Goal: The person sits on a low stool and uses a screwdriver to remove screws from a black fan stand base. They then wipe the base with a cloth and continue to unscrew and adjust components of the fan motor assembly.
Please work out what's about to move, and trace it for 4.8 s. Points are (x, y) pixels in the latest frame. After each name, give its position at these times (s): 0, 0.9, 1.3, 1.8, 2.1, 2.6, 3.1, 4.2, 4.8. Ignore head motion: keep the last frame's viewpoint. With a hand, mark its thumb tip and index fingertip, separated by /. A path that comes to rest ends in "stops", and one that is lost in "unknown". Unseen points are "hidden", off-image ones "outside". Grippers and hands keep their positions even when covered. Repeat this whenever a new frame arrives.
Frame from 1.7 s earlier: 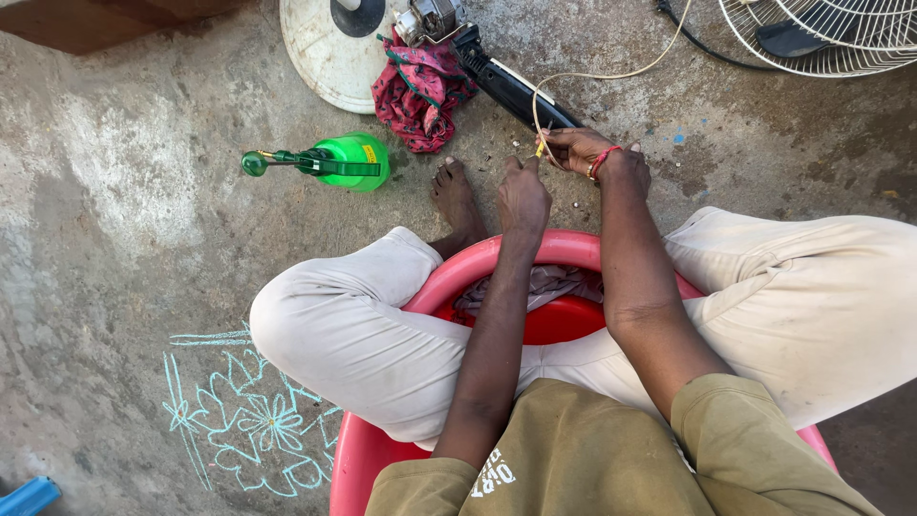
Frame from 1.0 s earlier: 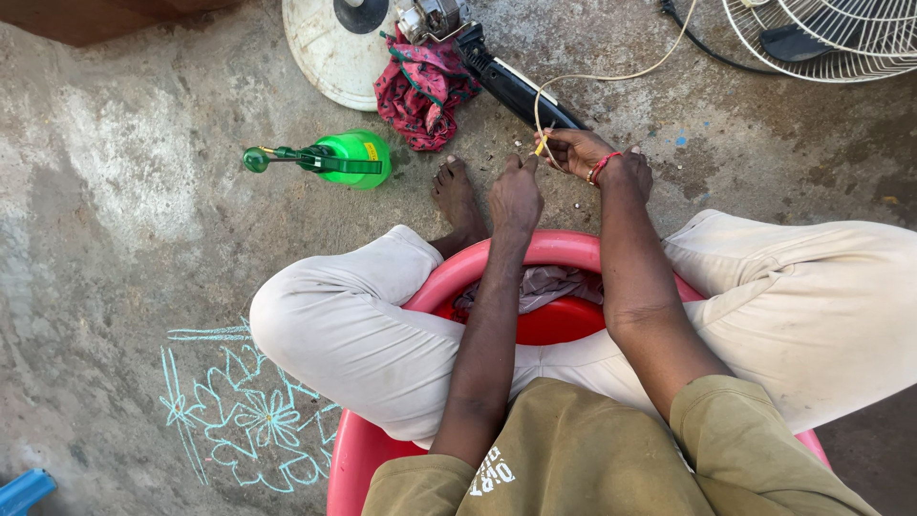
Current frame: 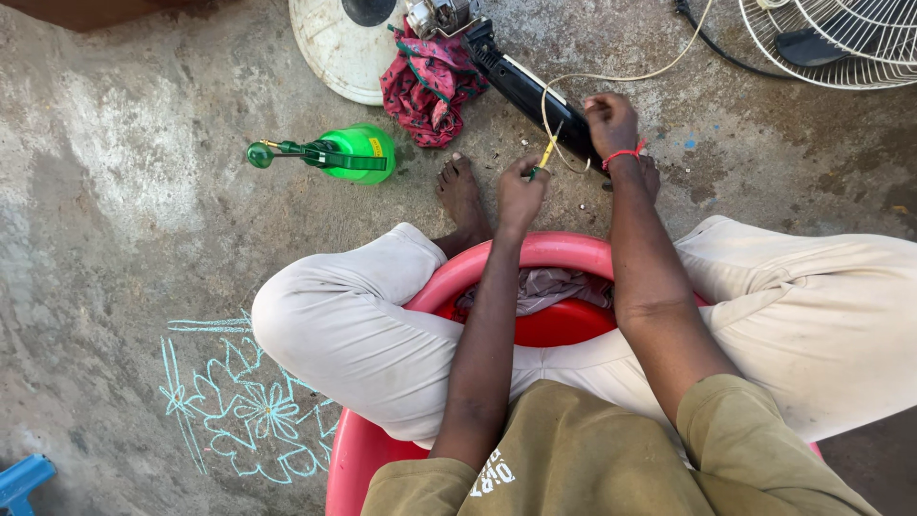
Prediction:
black fan stand column with motor and cord: (527, 92) (527, 92) (527, 90) (525, 91) (526, 91) (526, 91) (526, 91) (552, 91) (550, 96)
left hand: (542, 170)/(535, 152) (561, 164)/(555, 162) (536, 180)/(540, 163) (538, 179)/(535, 163) (539, 178)/(536, 160) (545, 164)/(541, 157) (545, 180)/(541, 161) (521, 191)/(525, 170) (530, 191)/(529, 170)
right hand: (588, 103)/(591, 100) (562, 140)/(574, 105) (562, 139)/(574, 103) (558, 141)/(571, 103) (557, 141)/(572, 104) (558, 142)/(572, 103) (557, 142)/(571, 106) (576, 142)/(592, 117) (575, 139)/(590, 116)

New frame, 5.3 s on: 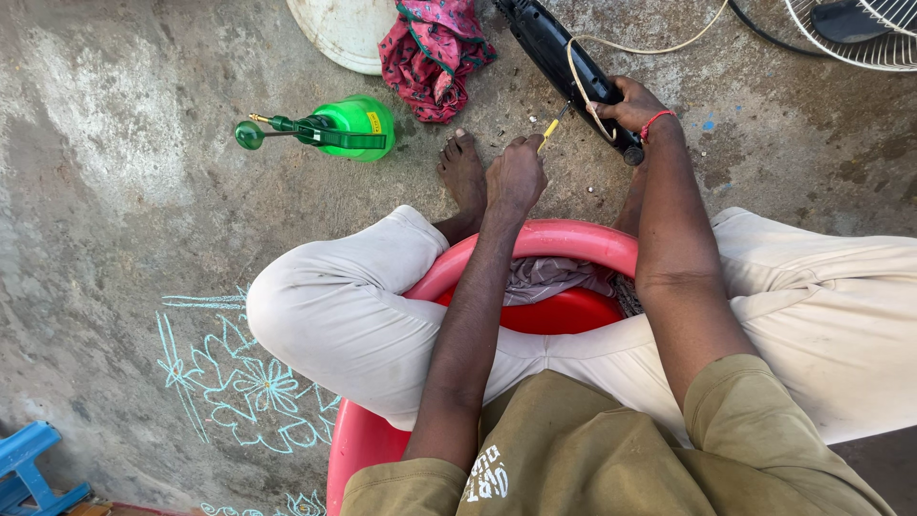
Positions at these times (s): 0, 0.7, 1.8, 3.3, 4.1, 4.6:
yellow and green screwdriver: (549, 132) (551, 130) (557, 125) (565, 121) (564, 129) (560, 129)
left hand: (540, 162)/(540, 141) (543, 163)/(542, 142) (551, 156)/(550, 139) (567, 159)/(574, 137) (559, 155)/(549, 129) (553, 149)/(539, 131)
right hand: (589, 108)/(605, 83) (587, 110)/(604, 86) (587, 110)/(605, 85) (561, 110)/(578, 122) (563, 98)/(556, 116) (566, 94)/(554, 112)

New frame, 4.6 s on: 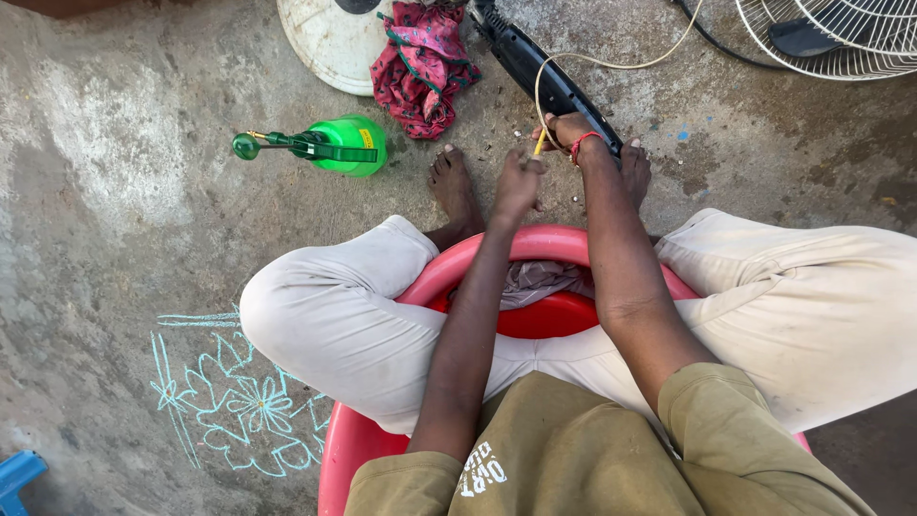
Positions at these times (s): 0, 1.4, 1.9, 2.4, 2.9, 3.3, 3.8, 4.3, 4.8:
yellow and green screwdriver: (540, 143) (539, 145) (543, 141) (544, 147) (540, 147) (540, 149) (538, 134) (540, 126) (482, 126)
left hand: (534, 162)/(521, 146) (536, 169)/(531, 155) (534, 172)/(530, 151) (539, 164)/(538, 152) (533, 163)/(542, 162) (536, 165)/(534, 157) (529, 151)/(532, 137) (527, 152)/(530, 132) (472, 147)/(467, 140)
right hand: (547, 113)/(537, 129) (544, 117)/(539, 139) (547, 119)/(540, 144) (549, 115)/(540, 142) (547, 124)/(541, 142) (547, 123)/(545, 147) (561, 95)/(573, 102) (577, 89)/(588, 86) (606, 85)/(605, 83)

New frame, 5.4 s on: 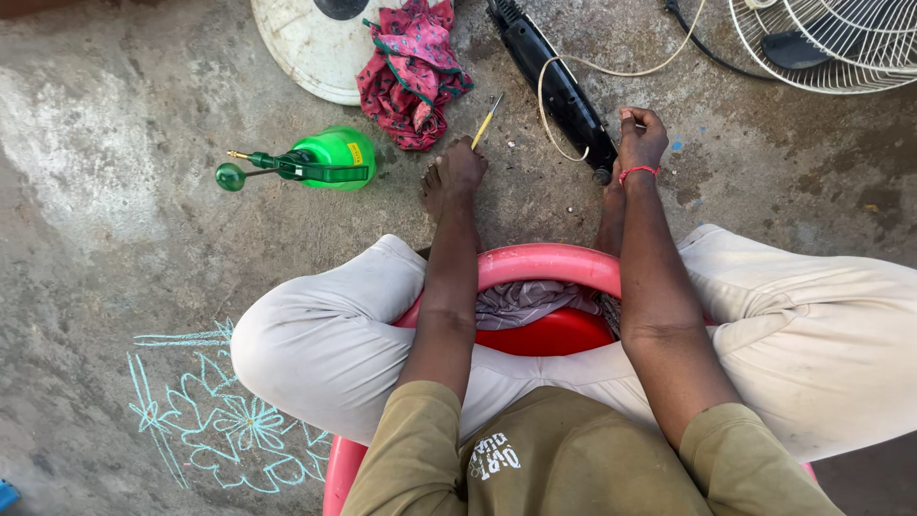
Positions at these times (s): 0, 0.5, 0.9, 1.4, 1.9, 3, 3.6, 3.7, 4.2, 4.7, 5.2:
yellow and green screwdriver: (481, 129) (465, 111) (521, 81) (552, 72) (567, 103) (560, 105) (559, 108) (558, 107) (556, 107) (555, 112) (583, 124)
left hand: (481, 156)/(474, 147) (485, 131)/(481, 134) (550, 109)/(554, 99) (545, 107)/(545, 102) (545, 125)/(546, 107) (536, 127)/(539, 107) (533, 129)/(537, 107) (531, 128)/(536, 107) (529, 129)/(536, 109) (527, 130)/(533, 111) (565, 149)/(566, 138)
right hand: (626, 113)/(625, 112) (645, 88)/(642, 84) (564, 97)/(560, 92) (596, 87)/(596, 84) (628, 71)/(626, 63) (624, 74)/(617, 75) (619, 77)/(612, 77) (620, 76)/(613, 77) (618, 80)/(611, 78) (614, 84)/(607, 85) (627, 80)/(621, 90)

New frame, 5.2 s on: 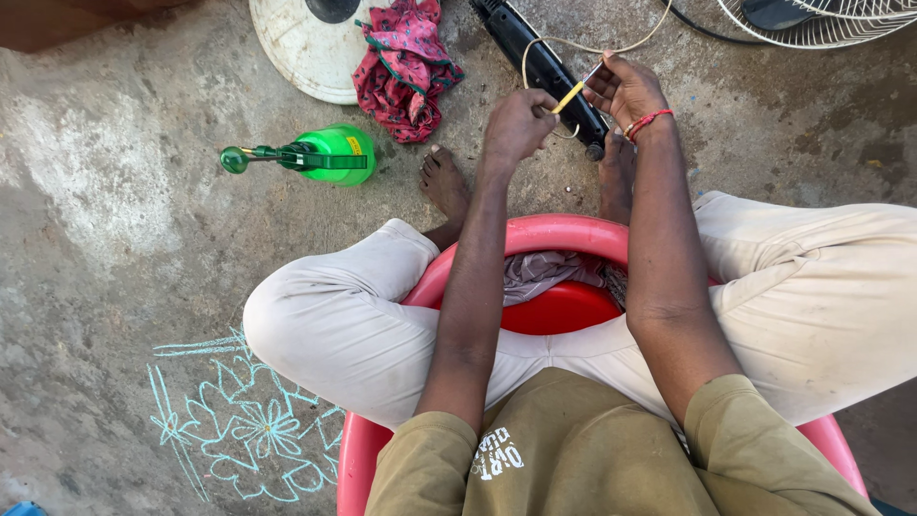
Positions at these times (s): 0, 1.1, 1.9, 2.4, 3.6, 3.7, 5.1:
yellow and green screwdriver: (569, 96) (585, 157) (589, 155) (589, 156) (590, 155) (591, 154) hidden
left hand: (553, 121)/(554, 112) (578, 189)/(576, 175) (583, 187)/(582, 174) (583, 185)/(583, 172) (588, 183)/(586, 174) (589, 183)/(586, 175) (596, 168)/(594, 161)
right hand: (611, 53)/(606, 64) (602, 144)/(597, 144) (607, 138)/(601, 142) (608, 139)/(600, 144) (607, 143)/(604, 148) (609, 144)/(605, 147) (591, 144)/(606, 158)

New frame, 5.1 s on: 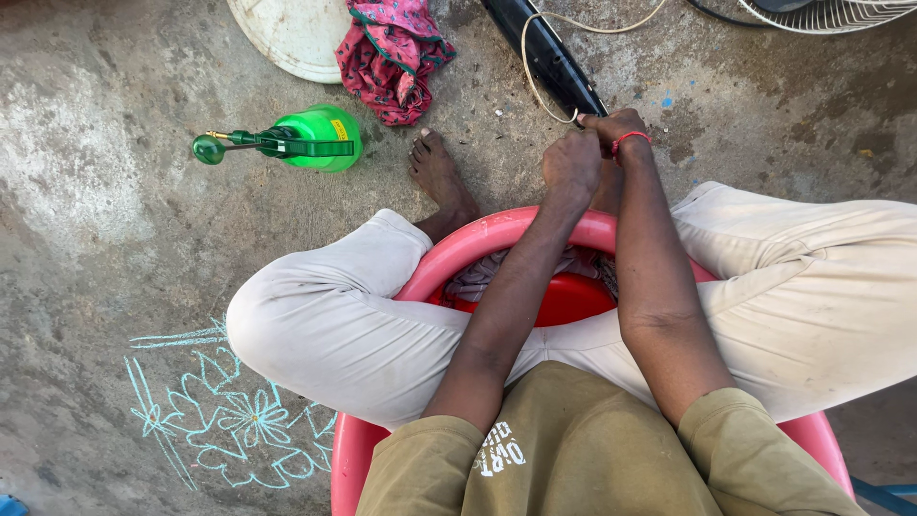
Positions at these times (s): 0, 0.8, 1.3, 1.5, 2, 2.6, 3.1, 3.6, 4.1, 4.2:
left hand: (590, 148)/(587, 140) (576, 140)/(560, 134) (591, 136)/(568, 135) (579, 145)/(573, 161) (592, 145)/(571, 132) (585, 144)/(566, 133) (564, 150)/(575, 126) (571, 153)/(562, 136) (577, 152)/(570, 142) (574, 155)/(570, 131)
right hand: (583, 120)/(598, 136) (595, 112)/(582, 120) (583, 112)/(577, 126) (587, 111)/(575, 122) (586, 108)/(579, 122) (586, 113)/(582, 126) stops

